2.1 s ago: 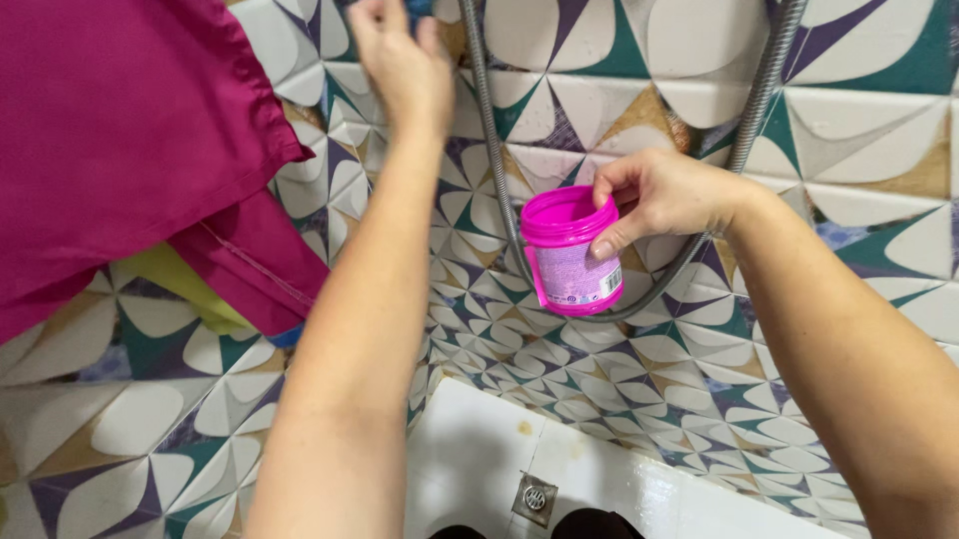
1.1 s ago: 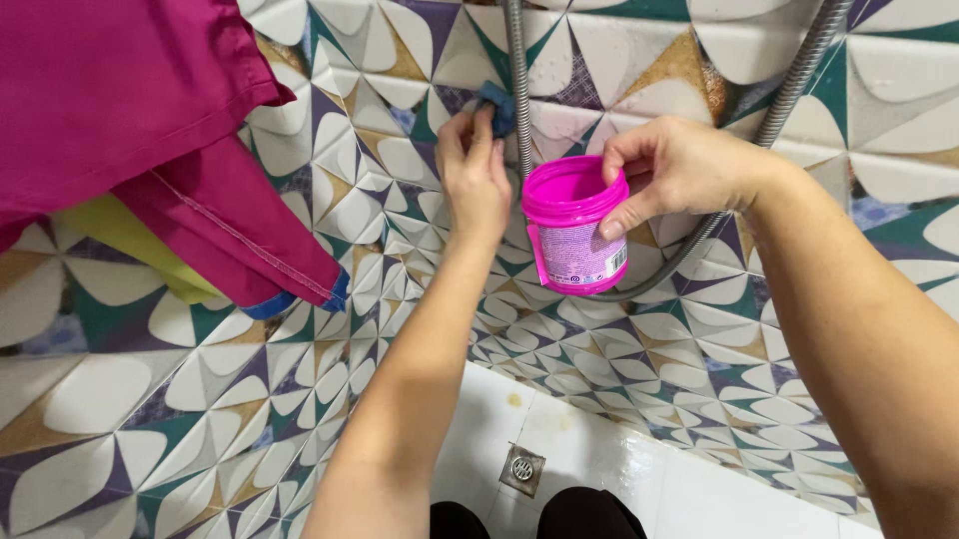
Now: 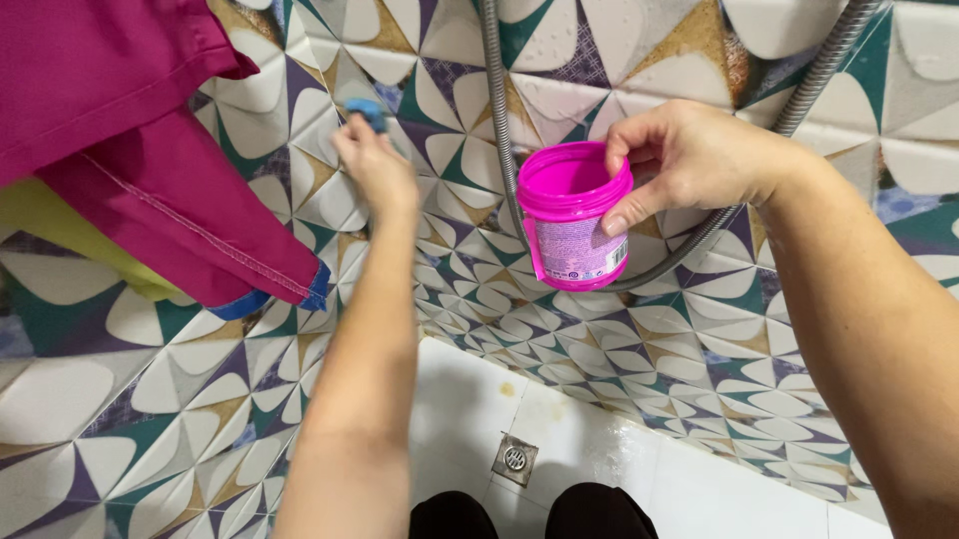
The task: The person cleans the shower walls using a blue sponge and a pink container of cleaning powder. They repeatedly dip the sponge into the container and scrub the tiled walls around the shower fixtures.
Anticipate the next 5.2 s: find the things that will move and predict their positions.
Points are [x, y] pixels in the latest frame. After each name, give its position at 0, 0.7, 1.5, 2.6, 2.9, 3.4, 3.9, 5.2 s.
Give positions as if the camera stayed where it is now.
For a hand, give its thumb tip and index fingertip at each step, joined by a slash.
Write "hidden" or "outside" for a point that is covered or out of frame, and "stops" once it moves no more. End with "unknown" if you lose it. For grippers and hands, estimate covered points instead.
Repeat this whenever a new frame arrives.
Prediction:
pink plastic container: [575, 217] [582, 215] [583, 211] [575, 206] [574, 204] [572, 207] [569, 210] [599, 274]
blue sponge: [364, 114] [490, 137] [495, 134] [465, 173] [503, 187] [438, 198] [379, 193] [477, 206]
left hand: [377, 131]/[361, 116] [486, 166]/[478, 130] [485, 158]/[481, 134] [482, 191]/[459, 170] [510, 206]/[492, 182] [453, 214]/[428, 197] [399, 204]/[381, 195] [491, 230]/[477, 205]
right hand: [612, 229]/[616, 193] [617, 225]/[624, 191] [619, 224]/[627, 188] [615, 216]/[622, 182] [614, 216]/[623, 181] [614, 216]/[619, 181] [613, 222]/[620, 186] [622, 314]/[640, 264]

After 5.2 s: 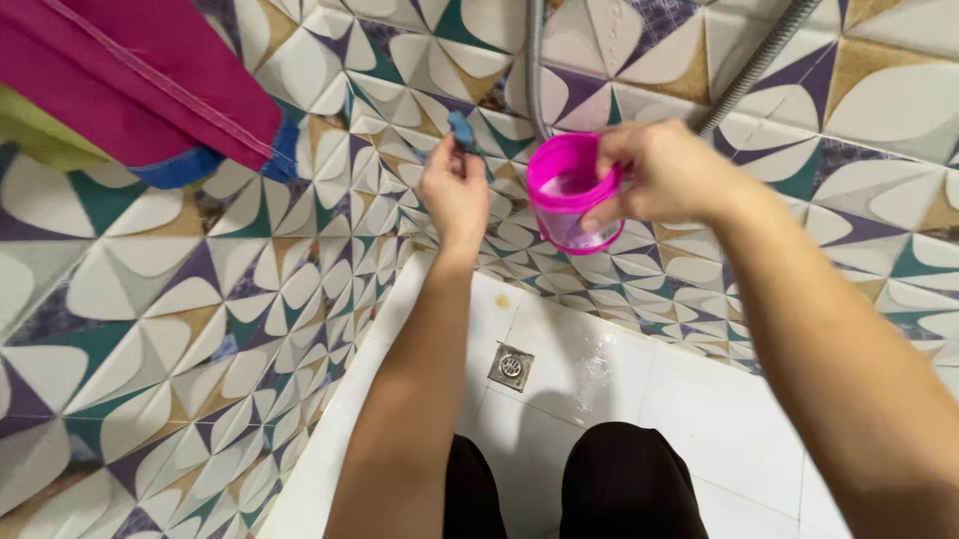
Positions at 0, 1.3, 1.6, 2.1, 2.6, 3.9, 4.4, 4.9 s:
pink plastic container: [574, 193] [568, 202] [563, 199] [551, 199] [551, 202] [540, 200] [545, 200] [548, 206]
blue sponge: [462, 130] hidden hidden [551, 147] [548, 147] [482, 110] [467, 99] [476, 108]
left hand: [475, 154]/[461, 129] [562, 204]/[554, 195] [556, 199]/[550, 192] [551, 155]/[542, 146] [539, 150]/[523, 125] [487, 117]/[468, 119] [487, 128]/[467, 101] [485, 147]/[465, 107]
right hand: [593, 230]/[612, 184] [565, 236]/[568, 190] [563, 229]/[561, 187] [546, 217]/[552, 169] [541, 222]/[556, 181] [536, 227]/[562, 191] [543, 232]/[568, 194] [549, 234]/[575, 195]

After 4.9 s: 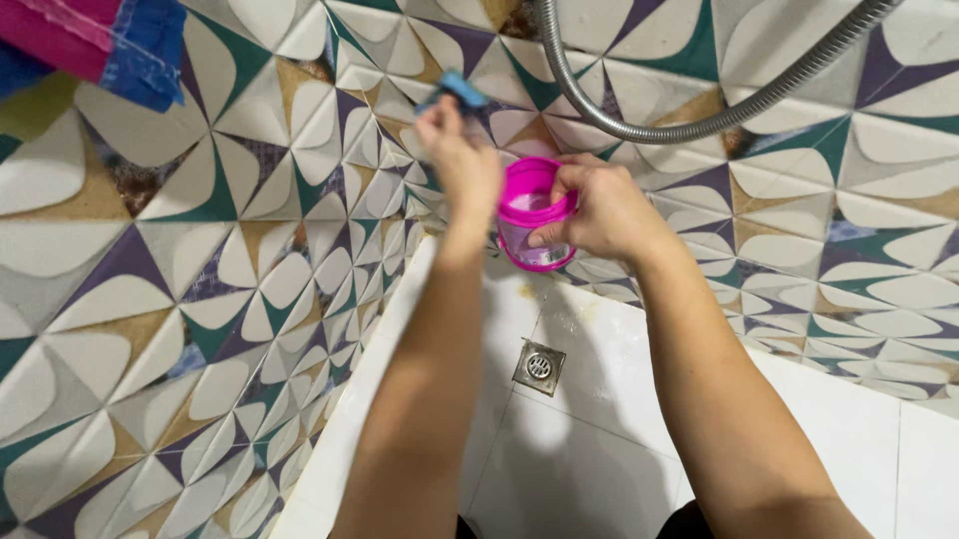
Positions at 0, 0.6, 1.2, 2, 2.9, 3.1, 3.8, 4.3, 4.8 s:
pink plastic container: [535, 216] [554, 225] [571, 228] [592, 230] [585, 236] [582, 231] [581, 234] [593, 229] [617, 221]
blue sponge: [457, 93] [414, 100] [544, 135] [618, 99] [582, 165] [585, 158] [600, 130] [760, 124] [697, 158]
left hand: [468, 138]/[444, 92] [454, 144]/[409, 106] [552, 149]/[536, 144] [594, 120]/[586, 105] [581, 153]/[560, 148] [585, 151]/[565, 145] [611, 140]/[594, 135] [623, 129]/[610, 138] [647, 123]/[626, 143]
right hand: [535, 248]/[566, 205] [558, 255]/[590, 210] [573, 256]/[597, 214] [587, 254]/[614, 212] [582, 253]/[608, 210] [580, 245]/[609, 204] [600, 150]/[598, 131] [764, 133]/[796, 105] [665, 173]/[673, 140]

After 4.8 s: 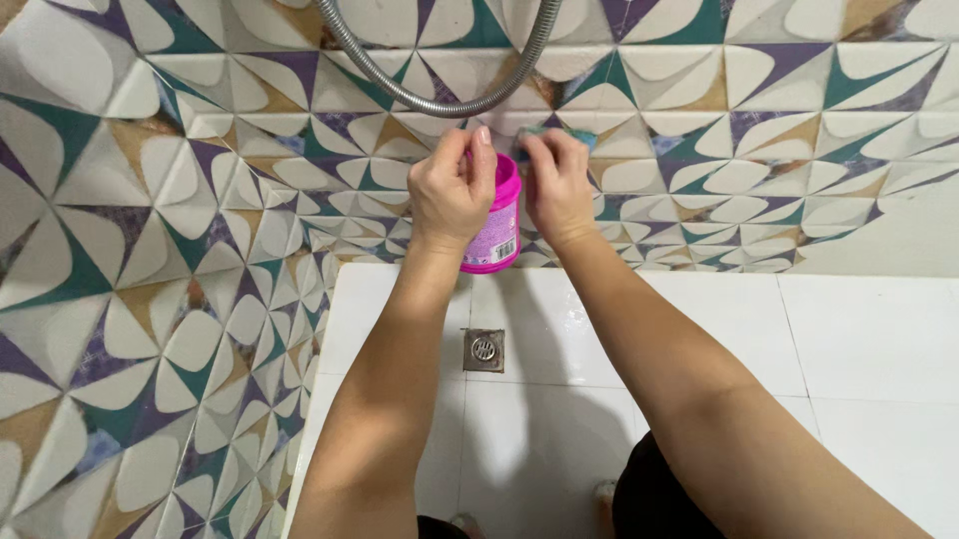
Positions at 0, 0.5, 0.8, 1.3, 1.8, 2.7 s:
pink plastic container: [494, 219] [490, 217] [487, 217] [483, 222] [483, 225] [477, 238]
blue sponge: [554, 139] [554, 156] [553, 165] [556, 119] [542, 123] [474, 149]
left hand: [486, 130]/[478, 150] [478, 137]/[470, 164] [476, 139]/[467, 167] [475, 145]/[465, 170] [477, 144]/[466, 172] [481, 162]/[470, 181]
right hand: [536, 159]/[528, 130] [547, 122]/[536, 100] [544, 190]/[526, 173] [571, 131]/[566, 116] [551, 137]/[547, 124] [478, 155]/[466, 150]

